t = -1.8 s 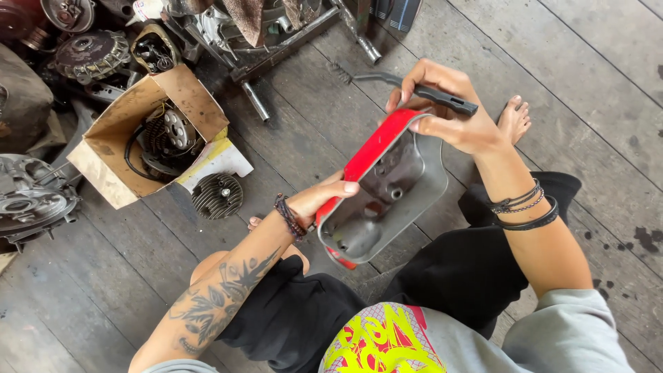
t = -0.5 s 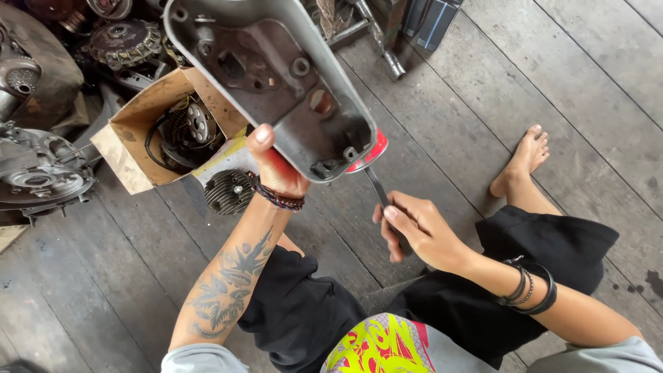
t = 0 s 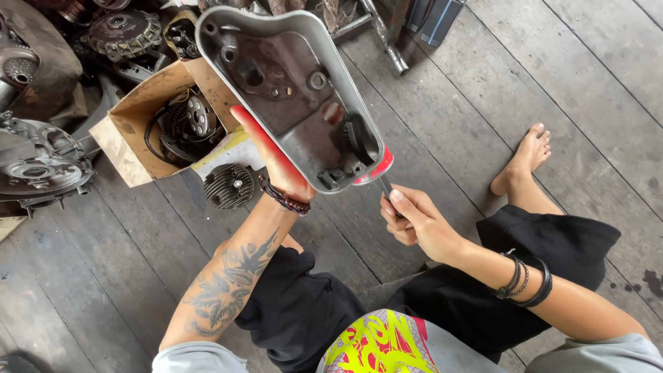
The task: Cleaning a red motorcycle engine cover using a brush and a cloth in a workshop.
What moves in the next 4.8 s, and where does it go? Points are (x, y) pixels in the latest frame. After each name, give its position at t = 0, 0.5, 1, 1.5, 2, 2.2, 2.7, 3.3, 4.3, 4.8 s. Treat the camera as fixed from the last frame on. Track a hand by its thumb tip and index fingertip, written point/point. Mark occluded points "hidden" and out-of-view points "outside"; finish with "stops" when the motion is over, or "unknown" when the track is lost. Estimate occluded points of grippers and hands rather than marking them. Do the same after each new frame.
red metal engine cover: (290, 98) (301, 95) (284, 91) (265, 93) (274, 94) (287, 98) (268, 99) (275, 109) (273, 124) (278, 124)
black-handled cleaning brush: (381, 178) (375, 188) (382, 174) (384, 172) (375, 177) (361, 187) (370, 186) (362, 191) (359, 196) (363, 189)
left hand: (240, 123)/(318, 97) (240, 102)/(330, 90) (252, 109)/(294, 92) (232, 120)/(282, 94) (218, 113)/(273, 82) (234, 106)/(293, 84) (214, 115)/(273, 84) (222, 135)/(289, 95) (244, 104)/(337, 74) (233, 172)/(301, 131)
right hand: (394, 190)/(391, 215) (390, 196)/(392, 224) (396, 184)/(389, 197) (399, 181)/(387, 197) (389, 187)/(376, 190) (373, 200)/(361, 206) (376, 190)/(372, 202) (377, 194)/(372, 218) (378, 205)/(373, 216) (379, 189)/(387, 216)

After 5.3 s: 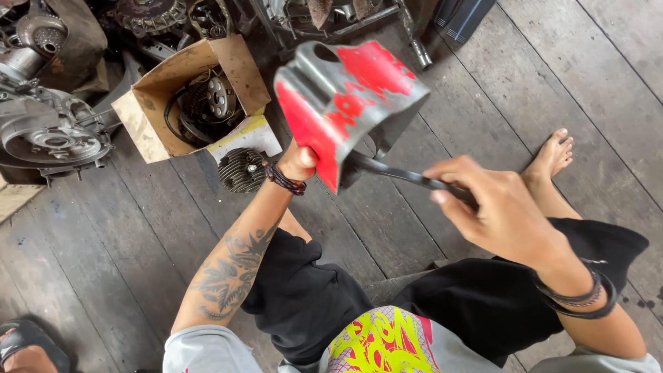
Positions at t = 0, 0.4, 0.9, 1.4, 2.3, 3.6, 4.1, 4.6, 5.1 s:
red metal engine cover: (347, 112) (356, 126) (347, 123) (346, 123) (350, 124) (285, 80) (273, 80) (321, 92) (334, 95)
black-handled cleaning brush: (412, 178) (421, 194) (406, 187) (398, 197) (389, 200) (414, 175) (425, 173) (440, 181) (438, 182)
left hand: (314, 157)/(330, 123) (322, 175)/(333, 134) (309, 178)/(332, 133) (306, 171)/(327, 130) (315, 175)/(330, 136) (275, 110)/(309, 86) (226, 84)/(286, 72) (282, 98)/(332, 91) (303, 105)/(340, 93)
right hand: (439, 197)/(432, 173) (452, 209)/(442, 198) (433, 205)/(423, 192) (431, 217)/(419, 200) (413, 211)/(405, 197) (437, 188)/(430, 179) (450, 180)/(445, 184) (455, 184)/(457, 179) (441, 185)/(443, 173)

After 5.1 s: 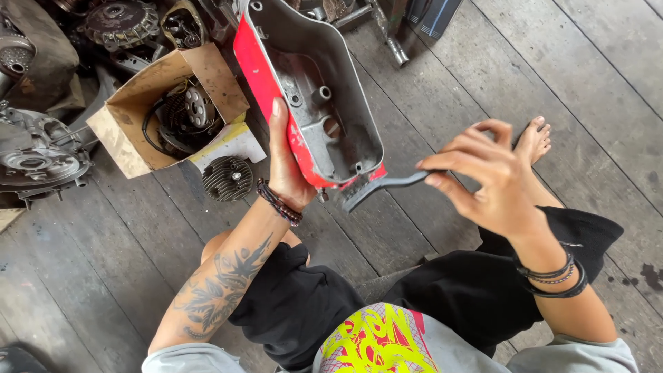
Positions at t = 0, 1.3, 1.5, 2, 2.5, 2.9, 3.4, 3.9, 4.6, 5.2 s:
red metal engine cover: (309, 95) (304, 96) (306, 98) (308, 105) (313, 104) (287, 97) (294, 105) (348, 121) (336, 120) (319, 118)
black-handled cleaning brush: (416, 177) (459, 159) (461, 165) (480, 147) (441, 167) (428, 149) (406, 189) (475, 121) (404, 138) (400, 138)
left hand: (277, 107)/(315, 93) (317, 104)/(330, 106) (314, 105)/(330, 110) (303, 101)/(321, 107) (306, 100)/(325, 105) (238, 101)/(283, 77) (234, 116)/(329, 95) (325, 168)/(338, 149) (332, 140)/(328, 128) (318, 137)/(311, 124)
right hand: (420, 179)/(421, 168) (460, 149)/(462, 149) (461, 158)/(465, 155) (487, 145)/(492, 135) (447, 166)/(451, 156) (441, 153)/(445, 149) (423, 189)/(422, 182) (489, 129)/(496, 126) (436, 161)/(420, 140) (427, 166)/(410, 155)

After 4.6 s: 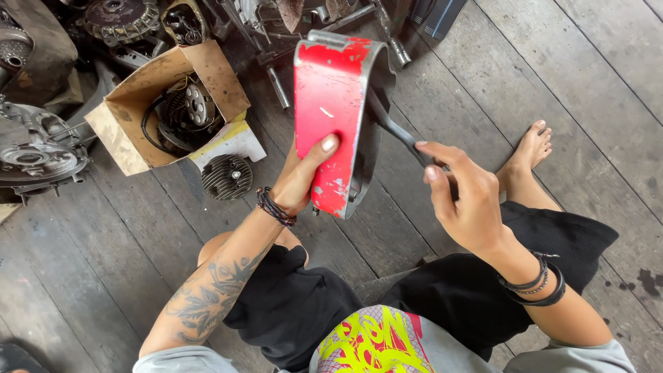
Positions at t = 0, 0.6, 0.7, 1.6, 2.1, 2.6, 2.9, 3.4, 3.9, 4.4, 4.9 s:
red metal engine cover: (340, 122) (323, 121) (322, 122) (347, 155) (352, 175) (356, 186) (359, 189) (344, 189) (343, 172) (342, 159) (342, 161)
black-handled cleaning brush: (408, 142) (405, 142) (390, 153) (429, 141) (438, 136) (446, 140) (471, 136) (478, 128) (485, 150) (393, 195) (369, 213)
left hand: (336, 143)/(331, 130) (322, 139)/(314, 125) (327, 133)/(312, 117) (333, 137)/(342, 161) (333, 136)/(361, 152) (339, 145)/(364, 157) (344, 148)/(371, 160) (325, 149)/(359, 161) (304, 146)/(348, 157) (291, 124)/(339, 137) (281, 125)/(335, 135)
right hand: (440, 166)/(424, 145) (431, 171)/(414, 159) (415, 182)/(400, 175) (438, 144)/(459, 144) (444, 140)/(452, 128) (445, 143)/(450, 132) (471, 140)/(485, 133) (494, 124)/(503, 128) (515, 150)/(510, 147) (401, 210)/(415, 205) (382, 230)/(397, 233)

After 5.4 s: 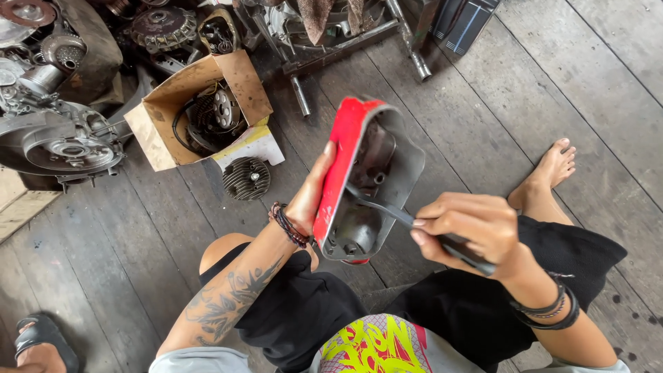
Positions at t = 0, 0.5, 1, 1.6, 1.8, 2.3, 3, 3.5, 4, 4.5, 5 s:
red metal engine cover: (366, 178) (371, 175) (371, 177) (363, 145) (368, 134) (376, 130) (353, 122) (326, 114) (310, 112) (312, 113) (330, 123)
black-handled cleaning brush: (412, 223) (415, 229) (425, 223) (404, 222) (400, 229) (430, 214) (407, 221) (403, 224) (418, 213) (412, 206) (409, 187)
left hand: (327, 143)/(346, 172) (333, 127)/(353, 160) (314, 139)/(335, 164) (308, 109)/(331, 129) (319, 120)/(352, 127) (351, 140)/(365, 128) (318, 142)/(329, 104) (295, 145)/(308, 113) (288, 155)/(295, 123) (297, 130)/(294, 105) (323, 98)/(309, 99)
right hand: (418, 224)/(423, 230) (419, 221)/(428, 240) (436, 228)/(440, 236) (413, 228)/(419, 238) (404, 230)/(406, 235) (429, 219)/(437, 218) (408, 230)/(414, 224) (409, 231)/(421, 237) (426, 220)/(436, 223) (417, 211)/(418, 217) (420, 200)/(420, 204)

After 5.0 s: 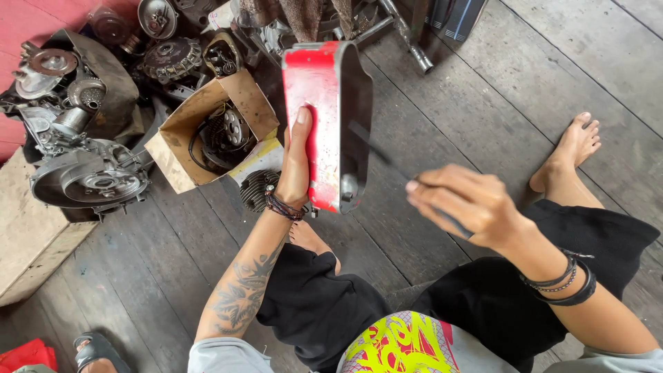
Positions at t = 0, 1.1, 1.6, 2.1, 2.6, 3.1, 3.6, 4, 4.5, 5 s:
red metal engine cover: (327, 124) (355, 142) (339, 137) (360, 151) (370, 162) (376, 167) (389, 183) (389, 193) (383, 190) (383, 205)
black-handled cleaning brush: (407, 178) (401, 190) (409, 176) (431, 174) (437, 163) (433, 169) (443, 165) (451, 153) (452, 157) (472, 147)
left hand: (315, 101)/(307, 104) (327, 123)/(349, 127) (302, 104)/(336, 135) (336, 128)/(351, 136) (334, 122)/(363, 155) (347, 129)/(369, 158) (365, 135)/(383, 157) (368, 140)/(386, 161) (357, 137)/(377, 161) (361, 152)/(381, 173)
right hand: (419, 190)/(419, 194) (405, 196)/(406, 202) (416, 187)/(416, 186) (434, 179)/(429, 176) (446, 175)/(432, 164) (439, 170)/(428, 168) (434, 162)/(434, 154) (431, 162)/(432, 145) (433, 169)/(435, 154) (450, 152)/(450, 140)

